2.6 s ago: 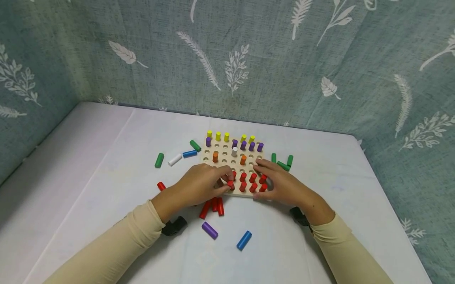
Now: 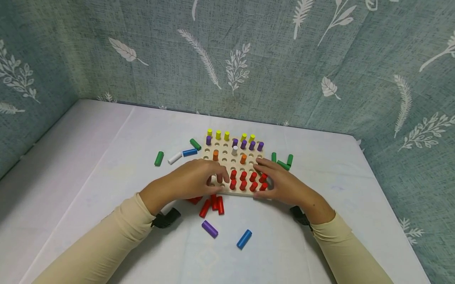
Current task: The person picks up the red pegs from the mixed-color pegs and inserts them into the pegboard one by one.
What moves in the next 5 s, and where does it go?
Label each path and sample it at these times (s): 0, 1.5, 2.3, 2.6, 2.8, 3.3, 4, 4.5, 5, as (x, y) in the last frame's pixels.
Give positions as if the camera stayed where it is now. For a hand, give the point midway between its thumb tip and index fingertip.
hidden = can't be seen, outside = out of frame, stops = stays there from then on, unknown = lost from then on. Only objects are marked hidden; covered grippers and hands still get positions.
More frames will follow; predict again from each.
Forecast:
red wooden peg: (220, 205) (220, 205) (222, 206) (222, 207) (222, 207) (223, 205) (225, 202) (227, 196) (227, 187)
left hand: (220, 188) (218, 209) (218, 210) (218, 210) (218, 210) (219, 210) (222, 206) (222, 198) (221, 190)

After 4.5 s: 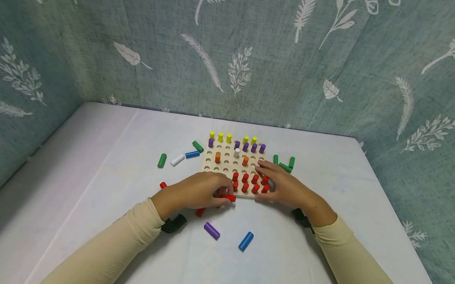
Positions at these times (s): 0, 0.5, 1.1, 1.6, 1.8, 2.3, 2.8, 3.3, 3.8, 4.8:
red wooden peg: (229, 198) (229, 188) (225, 179) (224, 176) stops
left hand: (224, 200) (223, 191) (220, 183) (218, 179) (218, 179) (218, 178) (219, 179) (219, 178) (220, 176) (216, 197)

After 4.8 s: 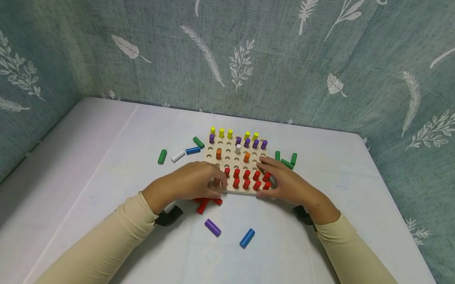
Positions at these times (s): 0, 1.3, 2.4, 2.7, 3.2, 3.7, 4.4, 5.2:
red wooden peg: (217, 200) (217, 198) (223, 192) (226, 189) (227, 183) stops
left hand: (217, 195) (215, 203) (219, 196) (221, 192) (223, 187) (220, 185) (221, 184) (218, 182)

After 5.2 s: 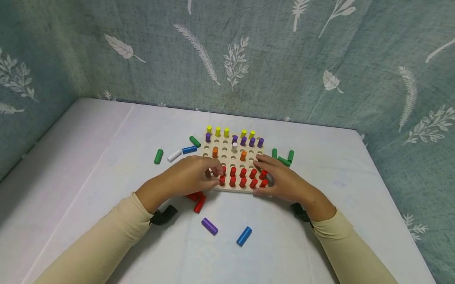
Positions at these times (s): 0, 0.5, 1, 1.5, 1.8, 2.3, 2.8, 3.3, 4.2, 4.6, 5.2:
red wooden peg: (158, 182) (158, 182) (158, 182) (162, 187) (163, 187) (166, 188) (179, 179) (188, 170) (203, 166) (203, 165) (206, 167)
left hand: (214, 182) (194, 187) (170, 193) (158, 191) (159, 191) (163, 191) (176, 181) (188, 170) (203, 167) stops

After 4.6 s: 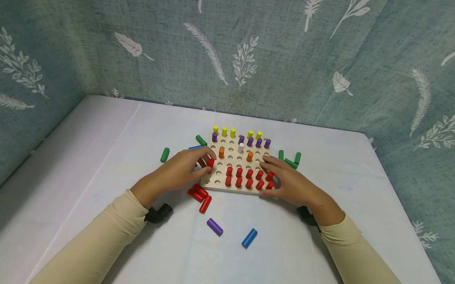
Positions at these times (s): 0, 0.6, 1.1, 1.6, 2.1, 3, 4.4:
red wooden peg: (210, 165) (214, 167) (216, 168) stops

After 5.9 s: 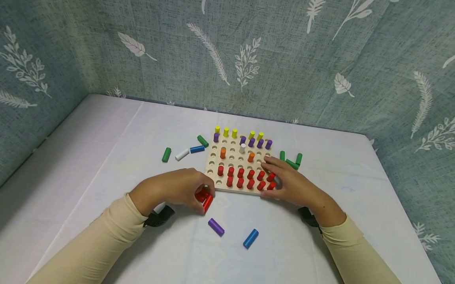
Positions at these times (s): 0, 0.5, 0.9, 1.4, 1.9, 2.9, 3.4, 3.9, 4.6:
red wooden peg: (208, 204) (209, 202) (208, 201) (209, 197) (210, 195) (211, 180) (210, 171) stops
left hand: (204, 206) (205, 207) (205, 205) (206, 200) (208, 197) (209, 181) (206, 171) stops

